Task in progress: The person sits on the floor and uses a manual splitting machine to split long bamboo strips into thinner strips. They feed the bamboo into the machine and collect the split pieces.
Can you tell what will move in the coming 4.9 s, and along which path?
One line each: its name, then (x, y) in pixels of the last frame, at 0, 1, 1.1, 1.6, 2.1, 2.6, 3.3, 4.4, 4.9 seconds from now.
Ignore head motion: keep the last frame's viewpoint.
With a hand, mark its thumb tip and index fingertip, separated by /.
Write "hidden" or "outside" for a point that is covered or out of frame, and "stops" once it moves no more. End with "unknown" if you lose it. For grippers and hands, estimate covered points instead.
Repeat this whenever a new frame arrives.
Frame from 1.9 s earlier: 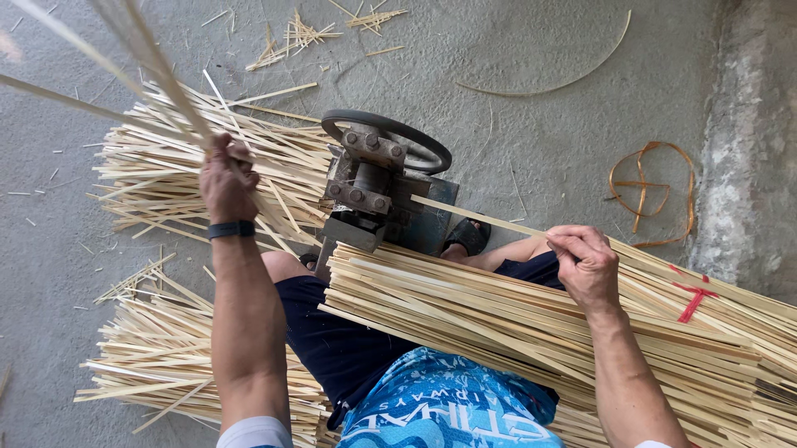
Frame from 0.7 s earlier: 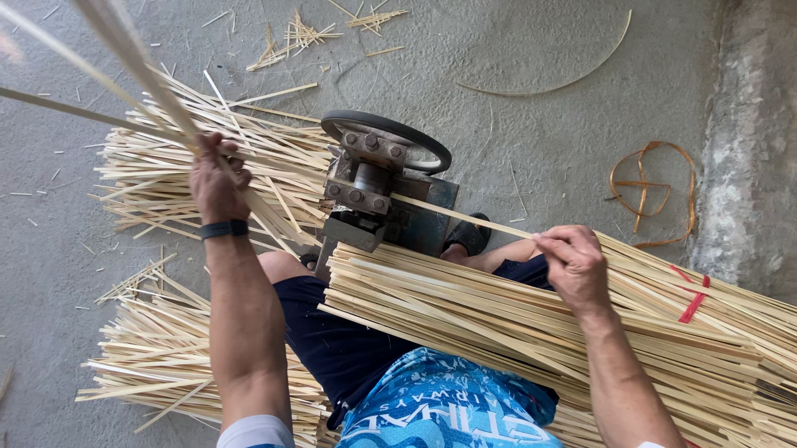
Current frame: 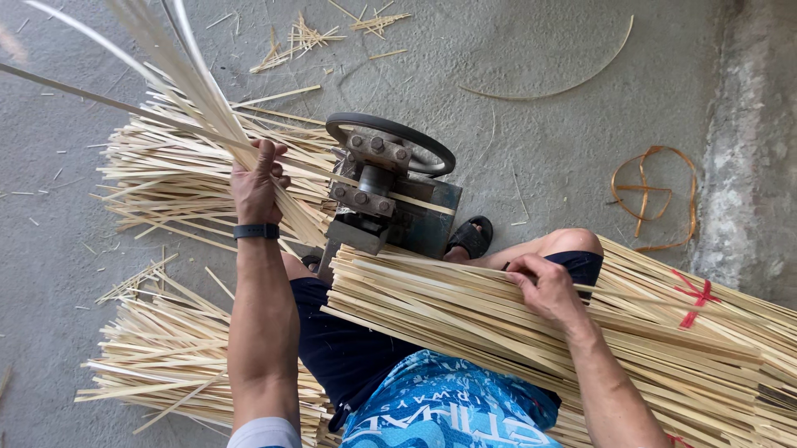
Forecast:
bunch of split bamboo strips: (224, 122) (243, 120) (242, 119) (170, 131) (224, 122) (234, 119) (207, 132) (217, 129) (234, 117)
long bamboo strip: (554, 283) (294, 171) (239, 147) hidden hidden hidden hidden hidden hidden
long bamboo strip: hidden hidden (535, 288) (566, 282) (562, 254) (245, 145) hidden hidden hidden
long bamboo strip: hidden hidden hidden hidden hidden (555, 277) (527, 232) hidden hidden
long bamboo strip: hidden hidden hidden hidden hidden hidden hidden (433, 212) (196, 132)
left hand: (264, 142)/(267, 145) (275, 146)/(284, 154) (271, 144)/(284, 155) (203, 153)/(224, 150) (269, 155)/(272, 155) (267, 141)/(277, 148) (241, 151)/(251, 155) (257, 152)/(258, 153) (262, 141)/(270, 149)
right hand: (509, 274)/(510, 269) (489, 285)/(491, 274) (499, 281)/(498, 274) (542, 276)/(543, 271) (511, 252)/(510, 242) (522, 274)/(521, 269) (495, 272)/(496, 261) (495, 267)/(497, 261) (568, 262)/(568, 253)

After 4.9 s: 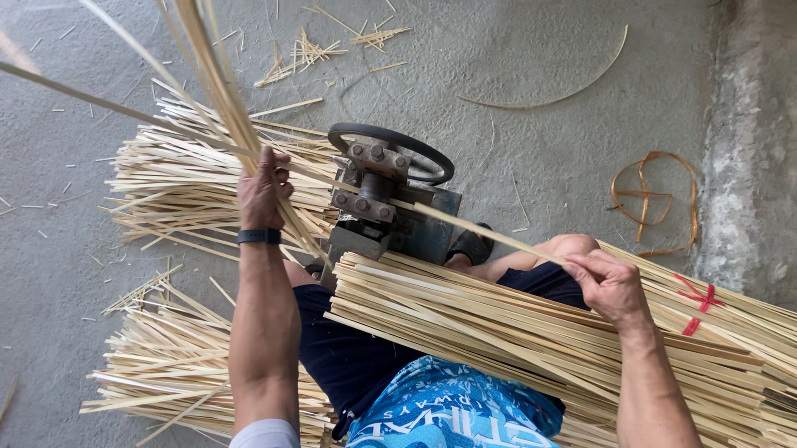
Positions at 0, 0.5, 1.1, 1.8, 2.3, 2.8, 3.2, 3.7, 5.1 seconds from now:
bunch of split bamboo strips: (237, 124) (190, 141) (233, 126) (193, 128) (214, 134) (248, 123) (215, 128) (244, 135) (252, 127)
long bamboo strip: (585, 271) (454, 227) (176, 137) hidden hidden hidden hidden hidden hidden
long bamboo strip: hidden hidden (544, 291) (161, 130) hidden hidden hidden hidden hidden
long bamboo strip: hidden hidden hidden (598, 288) (564, 252) (272, 158) hidden hidden hidden
long bamboo strip: hidden hidden hidden hidden hidden (568, 303) (570, 256) (439, 214) hidden
left hand: (264, 148)/(272, 156) (227, 158)/(238, 165) (265, 151)/(273, 157) (230, 153)/(236, 156) (269, 161)/(261, 160) (282, 157)/(283, 157) (243, 154)/(252, 156) (273, 156)/(279, 159) (282, 147)/(287, 147)
right hand: (566, 266)/(566, 257) (492, 275)/(494, 269) (520, 296)/(522, 279) (558, 282)/(562, 273) (542, 255)/(542, 247) (543, 298)/(551, 295) (506, 241)/(507, 237) (497, 295)/(499, 285) (512, 289)/(517, 284)

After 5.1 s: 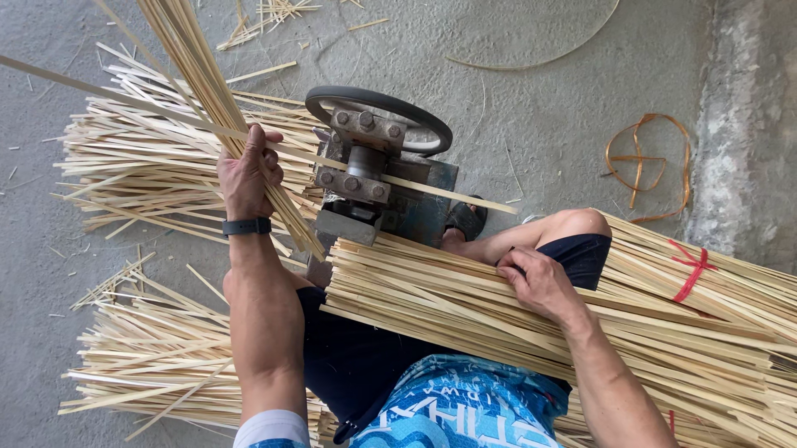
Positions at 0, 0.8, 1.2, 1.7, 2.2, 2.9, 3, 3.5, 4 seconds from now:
bunch of split bamboo strips: (218, 106) (199, 109) (164, 116) (213, 106) (177, 112) (214, 107) (209, 106) (156, 116) (207, 109)
long bamboo strip: (536, 279) (168, 126) hidden hidden hidden hidden hidden hidden hidden
long bamboo strip: hidden (546, 272) (569, 233) (330, 169) (115, 111) hidden hidden hidden hidden
long bamboo strip: hidden hidden hidden (549, 260) (568, 234) (240, 133) (202, 121) hidden hidden
long bamboo strip: hidden hidden hidden hidden hidden (549, 254) (586, 237) (433, 198) (170, 116)
left hand: (253, 128)/(258, 128) (229, 128)/(237, 131) (209, 133)/(215, 134) (254, 132)/(254, 129) (210, 135)/(224, 132) (252, 129)/(253, 124) (247, 130)/(250, 125) (207, 136)/(214, 140) (245, 130)/(247, 127)
right hand: (499, 269)/(504, 263) (528, 267)/(527, 262) (556, 232)/(553, 226) (506, 267)/(508, 257) (540, 228)/(539, 223) (544, 258)/(542, 252) (575, 242)/(576, 234) (505, 255)/(506, 243) (570, 249)/(573, 243)

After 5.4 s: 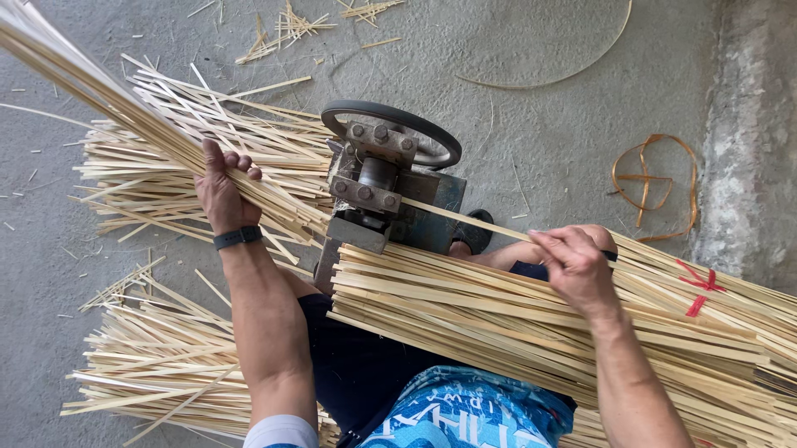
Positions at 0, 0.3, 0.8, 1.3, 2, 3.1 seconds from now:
bunch of split bamboo strips: (156, 131) (224, 119) (198, 119) (152, 121) (209, 116) (224, 119)
long bamboo strip: (548, 244) (436, 198) (142, 123) hidden hidden hidden
long bamboo strip: hidden hidden (590, 264) (477, 208) (166, 113) hidden
long bamboo strip: hidden hidden hidden hidden (571, 278) (224, 138)
left hand: (204, 143)/(216, 147) (268, 140)/(260, 136) (230, 137)/(239, 139) (186, 150)/(209, 143) (240, 136)/(247, 136) (272, 141)/(266, 136)
right hand: (533, 250)/(530, 235) (513, 281)/(513, 271) (583, 259)/(586, 254) (512, 269)/(516, 257) (552, 278)/(549, 271) (522, 284)/(520, 271)

